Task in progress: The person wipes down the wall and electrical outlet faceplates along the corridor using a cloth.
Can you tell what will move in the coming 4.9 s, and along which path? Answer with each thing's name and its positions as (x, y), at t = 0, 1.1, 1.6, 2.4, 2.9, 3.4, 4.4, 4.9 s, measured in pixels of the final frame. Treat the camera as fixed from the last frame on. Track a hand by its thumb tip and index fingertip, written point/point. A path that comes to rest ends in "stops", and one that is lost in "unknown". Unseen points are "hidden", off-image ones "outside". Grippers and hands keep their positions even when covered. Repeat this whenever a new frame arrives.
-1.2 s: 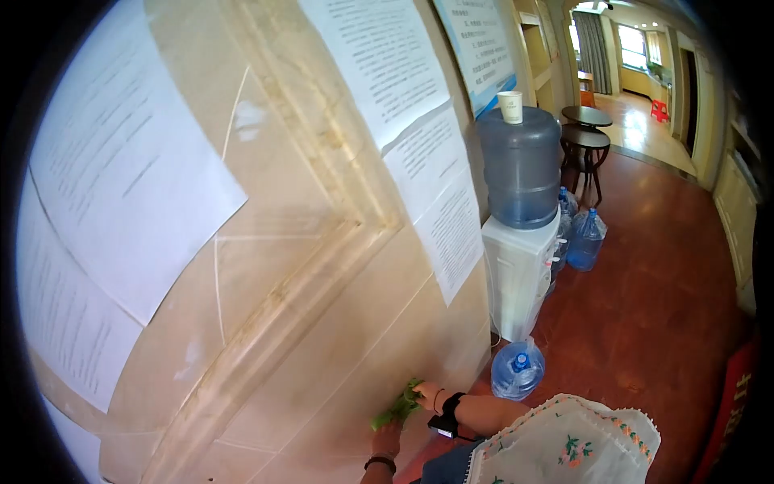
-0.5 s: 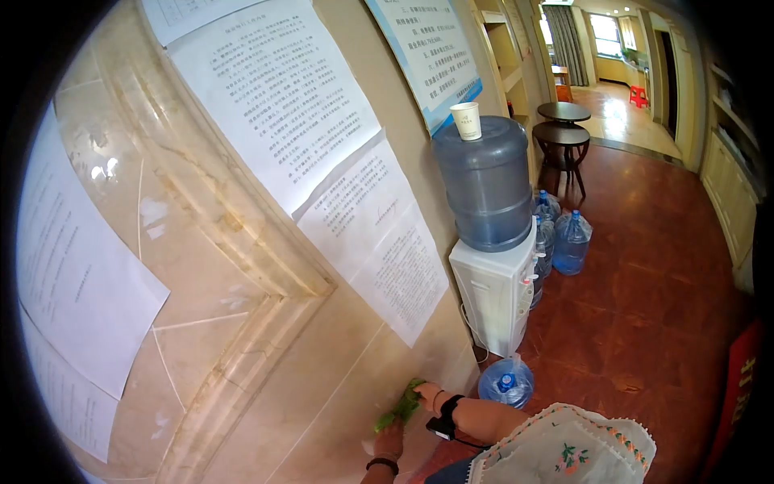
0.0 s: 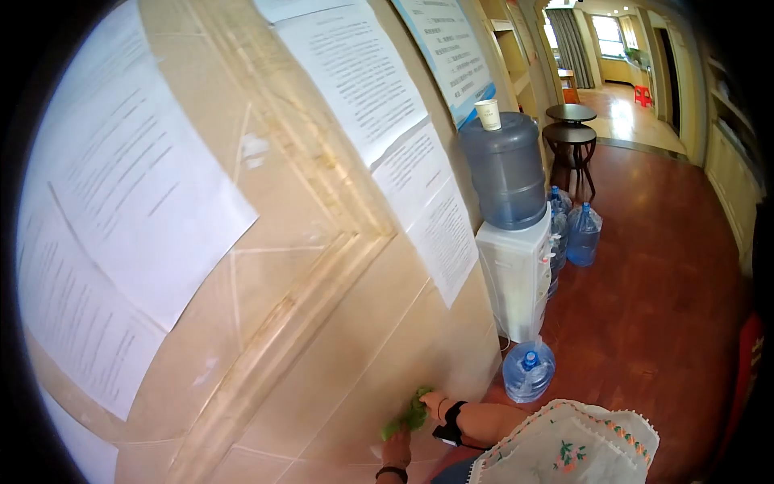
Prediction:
green cleaning cloth: (410, 415) (378, 464) (419, 408) (389, 444) outside outside (360, 446) (394, 445)
left hand: (404, 441)/(404, 423) outside/(375, 474) (412, 432)/(414, 421) (383, 469)/(385, 456) outside outside (359, 468)/(360, 455) (380, 468)/(378, 458)
right hand: (427, 404)/(421, 398) (395, 453)/(393, 446) (435, 394)/(434, 391) (404, 435)/(405, 432) outside outside/(347, 478) (368, 433)/(368, 427) (408, 426)/(405, 423)

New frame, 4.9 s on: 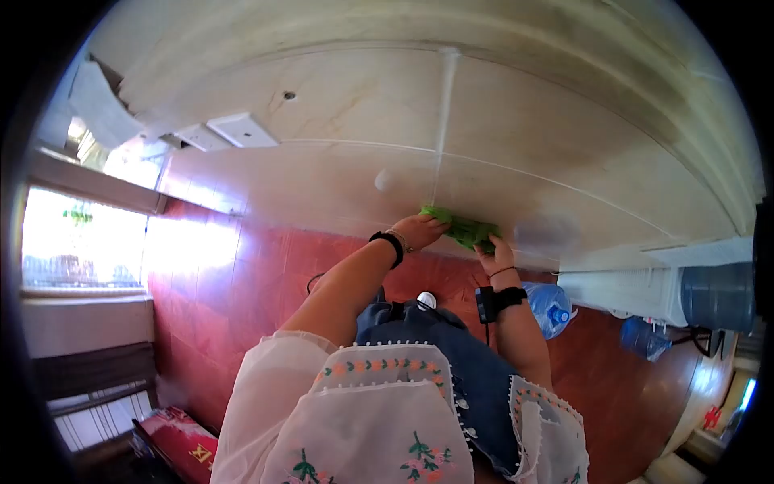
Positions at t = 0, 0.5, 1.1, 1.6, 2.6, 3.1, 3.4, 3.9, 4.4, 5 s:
green cleaning cloth: (463, 230) (409, 217) (316, 194) (381, 228) (539, 376) (608, 392) (615, 430) (666, 431) (687, 412) (703, 408)
left hand: (432, 232)/(443, 223) (375, 222)/(389, 213) (286, 208)/(297, 201) (347, 225)/(360, 226) (539, 335)/(542, 343) (602, 366)/(608, 369) (619, 393)/(620, 392) (653, 415)/(660, 407) (684, 402)/(685, 401) (708, 406)/(708, 405)
right hand: (489, 233)/(490, 227) (435, 215)/(435, 214) (333, 203)/(337, 200) (391, 247)/(401, 238) (551, 401)/(550, 392) (604, 421)/(610, 414) (621, 455)/(625, 449) (667, 432)/(672, 425) (687, 428)/(689, 423) (700, 416)/(701, 408)

